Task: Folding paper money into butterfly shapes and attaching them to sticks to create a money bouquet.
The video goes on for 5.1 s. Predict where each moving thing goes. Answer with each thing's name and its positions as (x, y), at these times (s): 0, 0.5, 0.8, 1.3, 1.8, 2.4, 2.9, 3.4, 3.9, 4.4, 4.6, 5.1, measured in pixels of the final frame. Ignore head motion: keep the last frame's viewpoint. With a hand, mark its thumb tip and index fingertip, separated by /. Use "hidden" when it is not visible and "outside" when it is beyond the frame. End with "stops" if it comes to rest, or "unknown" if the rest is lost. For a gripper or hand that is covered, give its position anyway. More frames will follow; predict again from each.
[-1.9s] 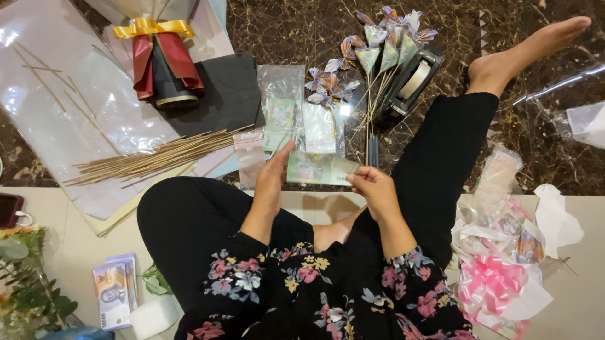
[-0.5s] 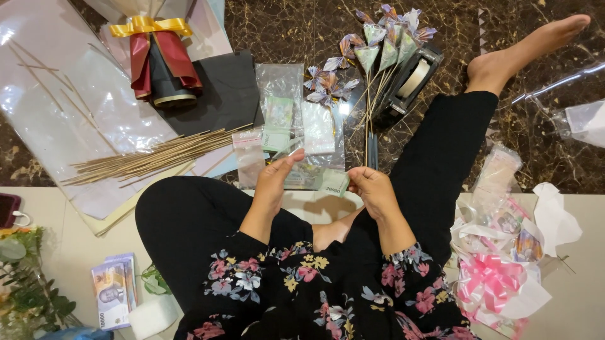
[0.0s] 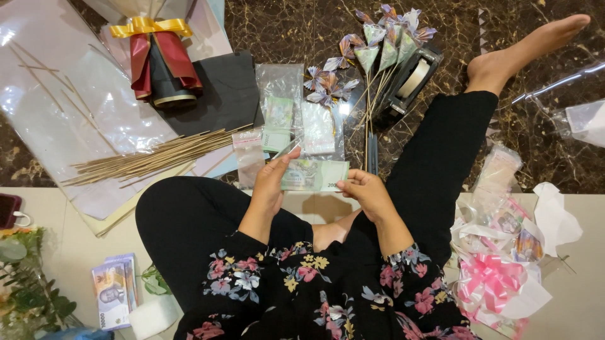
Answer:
green banknote: (315, 176) (340, 153) (336, 164) (329, 165) (325, 163) (319, 171) (308, 172) (307, 172) (304, 178) (307, 174) (307, 174) (319, 194)
clear plastic sleeve: (286, 150) (288, 152) (288, 154) (287, 156) (285, 155) (279, 157) (276, 154) (275, 153) (277, 152) (280, 154) (282, 156) (315, 180)
left hand: (286, 158)/(295, 152) (292, 165)/(284, 146) (289, 160)/(282, 145) (283, 157)/(283, 146) (277, 153)/(277, 145) (264, 150)/(272, 150) (262, 149)/(270, 148) (270, 152)/(271, 147) (273, 152)/(269, 144) (279, 155)/(273, 145) (281, 160)/(265, 142) (314, 174)/(299, 146)
right hand: (339, 184)/(340, 178) (353, 175)/(355, 163) (349, 182)/(358, 168) (345, 179)/(351, 172) (343, 181)/(347, 168) (334, 196)/(339, 180) (323, 197)/(328, 181) (322, 198)/(327, 184) (318, 200)/(320, 187) (324, 196)/(325, 183) (325, 195)/(325, 182) (336, 181)/(330, 172)

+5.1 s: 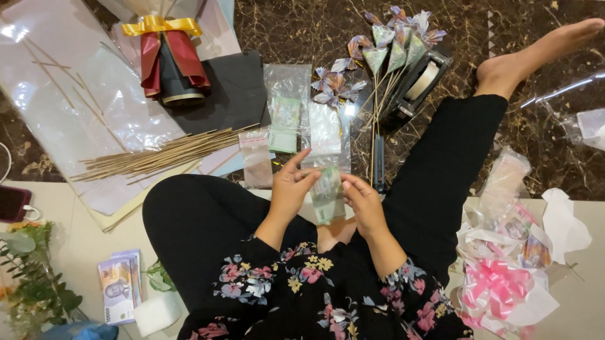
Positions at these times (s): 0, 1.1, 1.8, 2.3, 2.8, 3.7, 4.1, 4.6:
green banknote: (327, 195) (331, 202) (337, 203) (336, 201) (334, 201) (336, 201) (339, 205) (337, 201)
clear plastic sleeve: (323, 180) (325, 189) (334, 192) stops
left hand: (322, 175)/(308, 146) (317, 174)/(319, 175) (334, 187)/(333, 183) (330, 187)/(336, 183) (327, 184)/(333, 181) (328, 187)/(330, 171) stops
right hand: (344, 183)/(339, 173) (334, 189)/(335, 173) (334, 189)/(337, 181) (332, 187)/(337, 185) (337, 184)/(335, 185) (337, 182)/(337, 185) (342, 180)/(344, 190) (337, 182)/(338, 184)

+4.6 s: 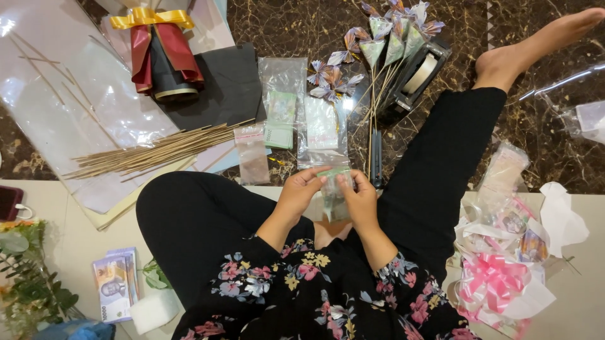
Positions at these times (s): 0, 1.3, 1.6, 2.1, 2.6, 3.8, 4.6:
left hand: (324, 178)/(328, 165) (322, 181)/(326, 178) (324, 178)/(328, 173) (323, 178)/(327, 172) (328, 181)/(330, 169) (324, 179)/(327, 158) (325, 179)/(326, 155)
right hand: (334, 176)/(336, 178) (333, 177)/(334, 182) (330, 181)/(330, 186) (335, 179)/(333, 182) (333, 181)/(333, 182) (330, 180)/(330, 190) (325, 185)/(330, 189)

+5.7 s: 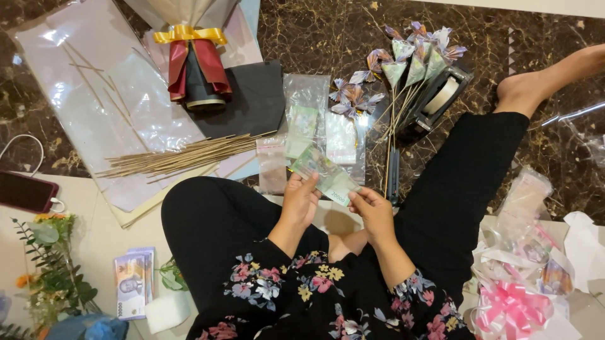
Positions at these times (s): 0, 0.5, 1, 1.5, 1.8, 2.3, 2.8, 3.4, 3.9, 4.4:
green banknote: (324, 175) (326, 175) (333, 180) (339, 183) (336, 186) (333, 188) (328, 192) (330, 190) stops
clear plastic sleeve: (321, 173) (324, 174) (332, 179) (339, 183) (336, 186) (333, 188) stops
left hand: (315, 174)/(311, 163) (323, 178)/(320, 167) (332, 184)/(331, 173) (339, 189)/(337, 178) (323, 176)/(325, 168) (303, 162)/(302, 149) (302, 165)/(311, 164) (325, 177)/(325, 167) stops

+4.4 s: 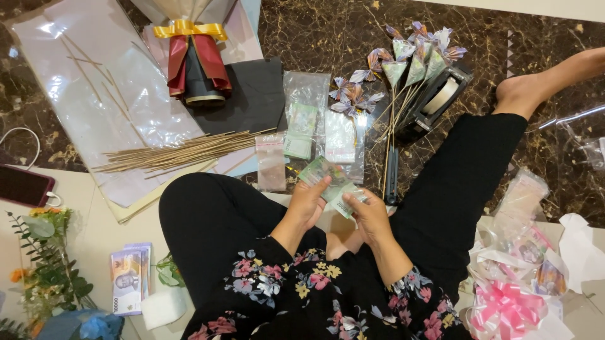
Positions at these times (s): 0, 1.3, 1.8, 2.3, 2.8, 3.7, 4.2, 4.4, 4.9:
left hand: (329, 176)/(329, 163) (332, 175)/(330, 162) (323, 169)/(324, 157) (319, 168)/(323, 158) (320, 171)/(323, 158) (324, 173)/(327, 160) stops

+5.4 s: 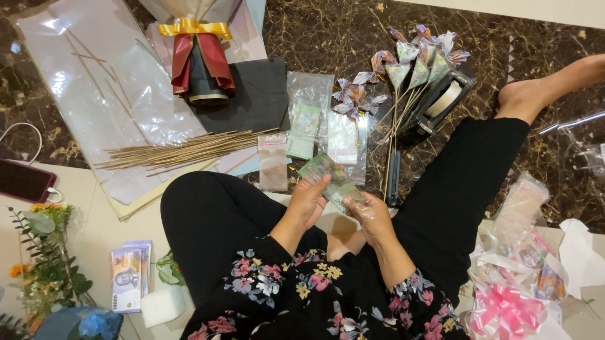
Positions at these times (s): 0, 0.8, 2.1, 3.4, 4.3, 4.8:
green banknote: (332, 182) (339, 173) (340, 172) (363, 182) (361, 176) (370, 182)
clear plastic sleeve: (337, 188) (342, 179) (343, 175) (363, 182) (361, 176) (370, 182)
left hand: (329, 174)/(333, 162) (326, 178)/(337, 163) (336, 182)/(330, 161) (343, 201)/(357, 173) (343, 204)/(358, 172) (345, 202)/(351, 167)
right hand: (344, 200)/(348, 193) (347, 196)/(352, 189) (363, 193)/(364, 186) (355, 189)/(355, 188) (353, 186)/(364, 182) (361, 181)/(366, 181)

